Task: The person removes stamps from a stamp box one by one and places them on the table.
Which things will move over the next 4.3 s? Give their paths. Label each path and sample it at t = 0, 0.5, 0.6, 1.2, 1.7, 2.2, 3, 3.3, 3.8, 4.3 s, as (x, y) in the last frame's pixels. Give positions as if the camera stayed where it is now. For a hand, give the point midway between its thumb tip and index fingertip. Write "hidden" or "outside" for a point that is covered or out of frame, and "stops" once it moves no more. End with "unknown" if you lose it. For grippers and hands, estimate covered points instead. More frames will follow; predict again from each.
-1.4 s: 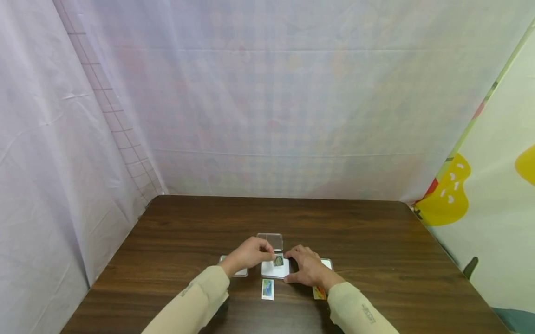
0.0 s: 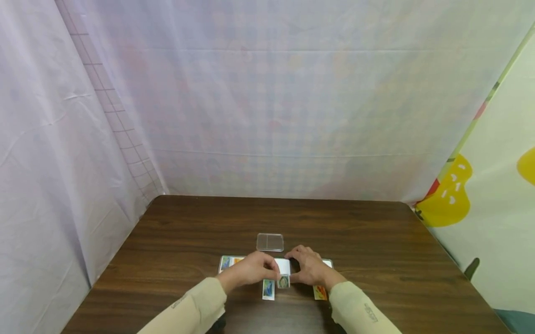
green postage stamp: (283, 281) (285, 290) stops
left hand: (286, 274) (288, 283) (288, 283) (286, 281) (287, 280) (286, 275) (275, 249) (270, 242) (268, 238) (269, 237)

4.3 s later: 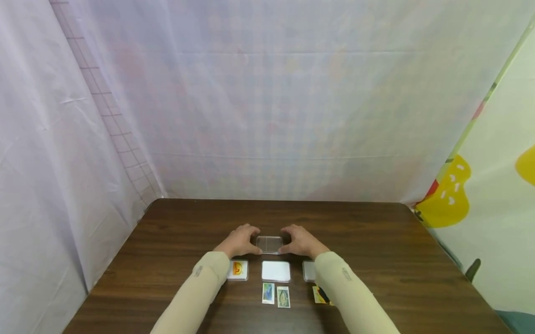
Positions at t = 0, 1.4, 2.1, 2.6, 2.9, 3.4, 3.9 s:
clear plastic box lid: (269, 245) (270, 243) (274, 243) (275, 249) (275, 253) (275, 261) (276, 267)
left hand: (268, 240) (271, 242) (275, 242) (276, 247) (276, 252) (275, 260) (275, 266)
right hand: (287, 239) (286, 242) (291, 242) (292, 247) (292, 253) (292, 260) (292, 265)

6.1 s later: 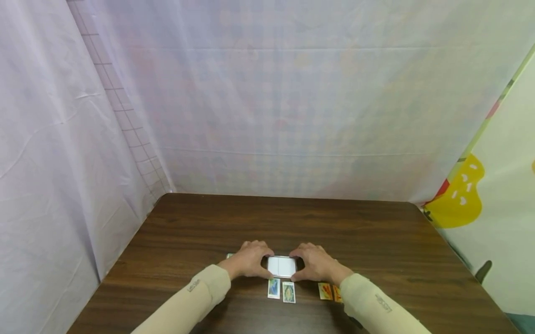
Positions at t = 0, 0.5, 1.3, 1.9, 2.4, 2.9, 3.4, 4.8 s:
clear plastic box lid: (229, 256) (229, 256) (229, 256) (229, 256) (229, 256) (229, 256) (229, 256) (240, 267)
left hand: (281, 265) (282, 261) (280, 258) (272, 256) (265, 252) (251, 254) (243, 258) (242, 261)
right hand: (297, 265) (296, 263) (294, 259) (289, 256) (281, 255) (271, 257) (266, 259) (257, 262)

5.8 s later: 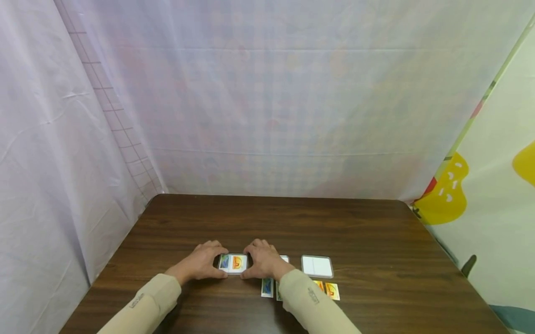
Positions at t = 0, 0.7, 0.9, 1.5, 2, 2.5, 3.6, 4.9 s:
clear plastic box lid: (233, 263) (233, 264) (234, 264) (234, 262) (228, 256) (219, 250) (201, 252) (208, 252)
left hand: (237, 261) (237, 261) (237, 261) (237, 260) (231, 254) (223, 249) (205, 251) (210, 245)

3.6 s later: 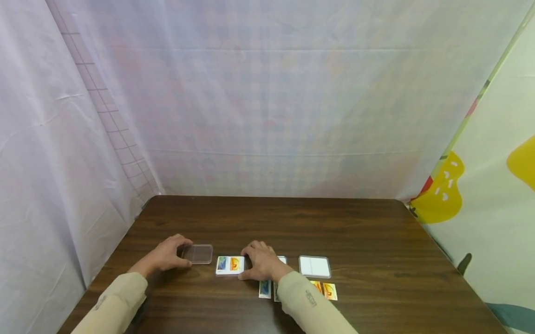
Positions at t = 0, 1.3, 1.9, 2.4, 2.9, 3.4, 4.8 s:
left hand: (202, 252) (207, 246) (219, 246) (226, 248) (229, 253) (230, 254) (230, 257)

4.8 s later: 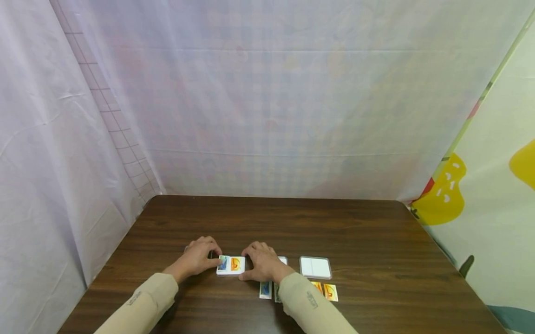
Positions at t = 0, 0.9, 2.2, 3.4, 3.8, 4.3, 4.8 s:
blue postage stamp: (222, 263) (223, 261) (223, 257) (224, 247) stops
left hand: (230, 257) (229, 253) (229, 249) (229, 242) (229, 242) (231, 239) (232, 238)

